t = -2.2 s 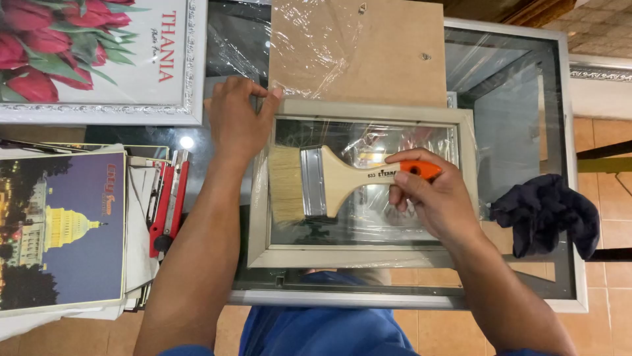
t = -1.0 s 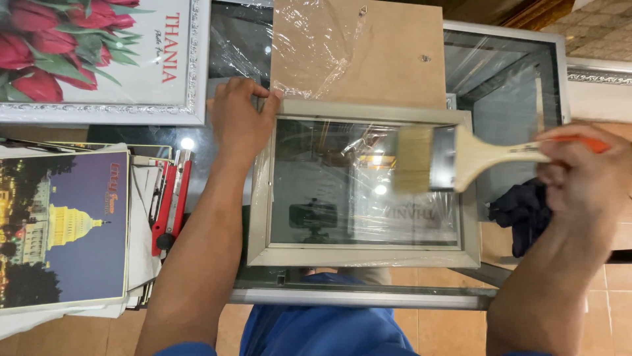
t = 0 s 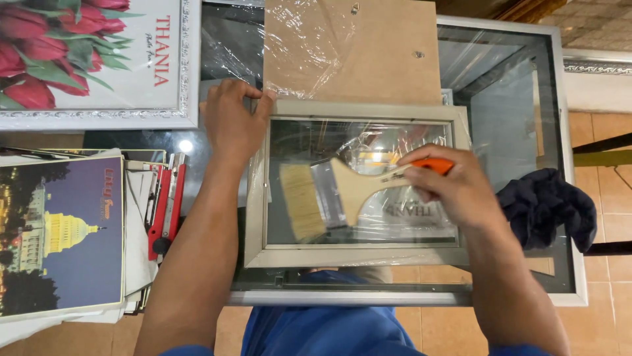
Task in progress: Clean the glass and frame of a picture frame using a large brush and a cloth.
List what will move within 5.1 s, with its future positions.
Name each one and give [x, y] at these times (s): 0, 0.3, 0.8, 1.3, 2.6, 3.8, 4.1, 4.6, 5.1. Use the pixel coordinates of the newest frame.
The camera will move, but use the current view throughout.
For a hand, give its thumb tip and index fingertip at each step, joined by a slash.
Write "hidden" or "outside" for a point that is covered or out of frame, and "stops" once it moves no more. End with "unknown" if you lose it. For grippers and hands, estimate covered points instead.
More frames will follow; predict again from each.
wide paintbrush with orange-tipped wooden handle: [354, 190] [493, 152] [439, 153] [336, 179] [447, 168] [494, 140] [505, 133] [471, 151] [447, 205]
right hand: [407, 173]/[402, 169] [576, 137]/[573, 137] [510, 136]/[503, 128] [388, 175]/[380, 168] [514, 139]/[505, 138] unknown

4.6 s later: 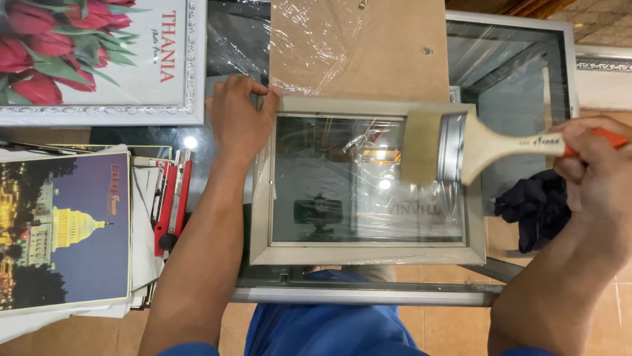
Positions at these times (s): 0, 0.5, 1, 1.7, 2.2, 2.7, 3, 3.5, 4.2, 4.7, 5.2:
wide paintbrush with orange-tipped wooden handle: [483, 147] [456, 203] [437, 203] [435, 131] [424, 124] [411, 122] [367, 188] [353, 190] [487, 185] [363, 180] [397, 149]
right hand: [575, 133]/[567, 132] [531, 152]/[519, 151] [501, 155]/[490, 157] [512, 125]/[501, 124] [492, 127]/[483, 123] [476, 130]/[467, 124] [427, 162]/[420, 157] [414, 166]/[403, 160] [563, 166]/[545, 160] [426, 166]/[417, 161] [465, 144]/[458, 138]

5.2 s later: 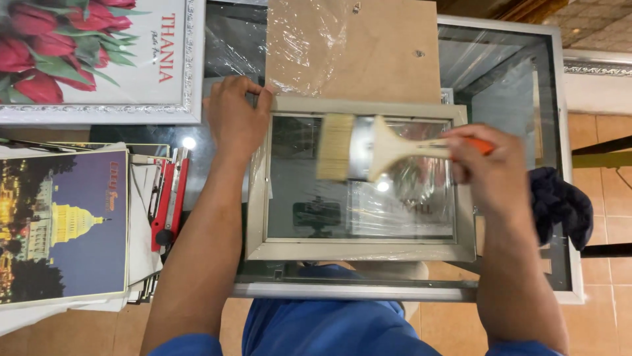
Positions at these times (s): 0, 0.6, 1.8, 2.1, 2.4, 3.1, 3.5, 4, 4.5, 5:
wide paintbrush with orange-tipped wooden handle: [390, 148] [442, 156] [323, 105] [356, 117] [401, 187] [425, 69] [456, 145] [387, 106] [230, 152] [487, 138]
left hand: [269, 92]/[263, 102] [280, 95]/[270, 84] [334, 120]/[328, 111] [367, 126]/[357, 120] [409, 196]/[399, 188] [417, 87]/[420, 75] [460, 144]/[458, 135] [393, 104]/[387, 83] [244, 131]/[242, 124] [520, 127]/[503, 119]
right hand: [454, 143]/[448, 138] [515, 139]/[505, 133] [440, 124]/[444, 107] [441, 120]/[443, 106] [446, 118]/[444, 107] [489, 110]/[458, 102] [521, 109]/[468, 92] [495, 112]/[469, 91] [491, 109]/[465, 95] [547, 106]/[485, 87]

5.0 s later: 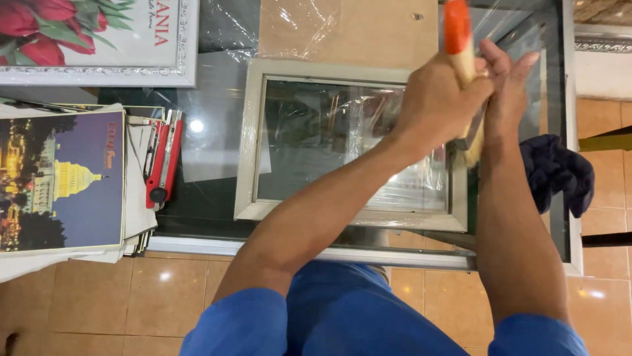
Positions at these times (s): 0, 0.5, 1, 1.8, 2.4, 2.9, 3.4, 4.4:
wide paintbrush with orange-tipped wooden handle: [467, 94] [208, 115] [477, 175] [315, 128] [350, 39] [424, 127] [477, 43] [527, 51]
left hand: [497, 77]/[485, 74] [225, 119]/[224, 110] [484, 177]/[486, 167] [316, 127]/[324, 120] [359, 61]/[363, 57] [425, 130]/[433, 125] [466, 62]/[457, 23] [267, 104]/[260, 68]
right hand: [536, 61]/[478, 48] [496, 64]/[464, 58] [499, 65]/[462, 57] [491, 67]/[460, 58] [488, 68]/[459, 60] [509, 68]/[468, 52] [480, 80]/[500, 61] [437, 92]/[444, 67]

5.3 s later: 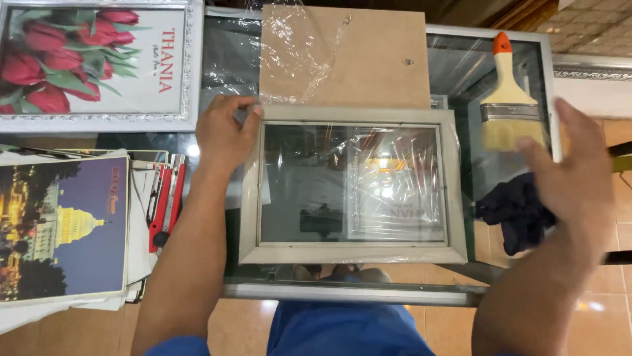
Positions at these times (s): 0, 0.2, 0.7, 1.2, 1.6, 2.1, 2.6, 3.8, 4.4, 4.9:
dark navy cloth: [516, 210] [514, 191] [524, 199] [374, 192] [350, 180] [365, 194] [365, 179] [353, 140] [269, 126] [405, 220]
left hand: [257, 112]/[254, 104] [259, 113]/[254, 106] [256, 112]/[251, 104] [359, 189]/[356, 162] [346, 172]/[345, 185] [368, 224]/[366, 177] [372, 201]/[353, 172] [264, 111]/[262, 105] [258, 110]/[258, 105] [258, 111]/[260, 108]
right hand: [520, 146]/[551, 110] [491, 194]/[532, 169] [525, 214]/[534, 194] [406, 162]/[385, 151] [384, 174]/[382, 158] [383, 194]/[390, 162] [382, 194]/[375, 153] [355, 145]/[361, 122] [281, 142]/[274, 128] [417, 233]/[395, 223]

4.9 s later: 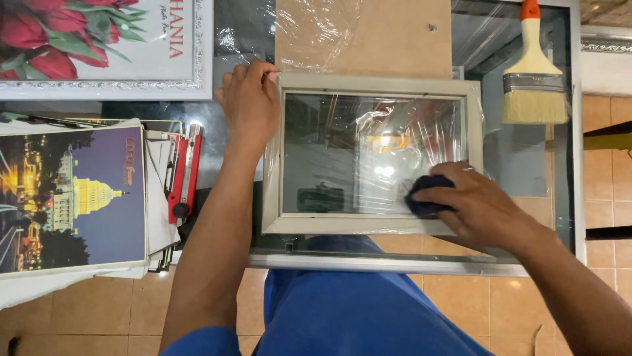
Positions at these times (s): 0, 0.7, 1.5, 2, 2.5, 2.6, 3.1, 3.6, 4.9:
dark navy cloth: [433, 195] [402, 143] [443, 119] [318, 97] [368, 118] [319, 114] [365, 183] [322, 180] [441, 135]
left hand: [272, 78]/[274, 74] [280, 73]/[276, 74] [282, 71]/[276, 73] [285, 74]/[279, 74] [282, 72]/[276, 73] stops
right hand: [436, 208]/[413, 198] [382, 142]/[393, 137] [432, 115]/[444, 109] [309, 115]/[316, 100] [365, 124]/[373, 113] [316, 123]/[318, 109] [370, 200]/[356, 187] [324, 195]/[312, 186] [426, 138]/[433, 128]

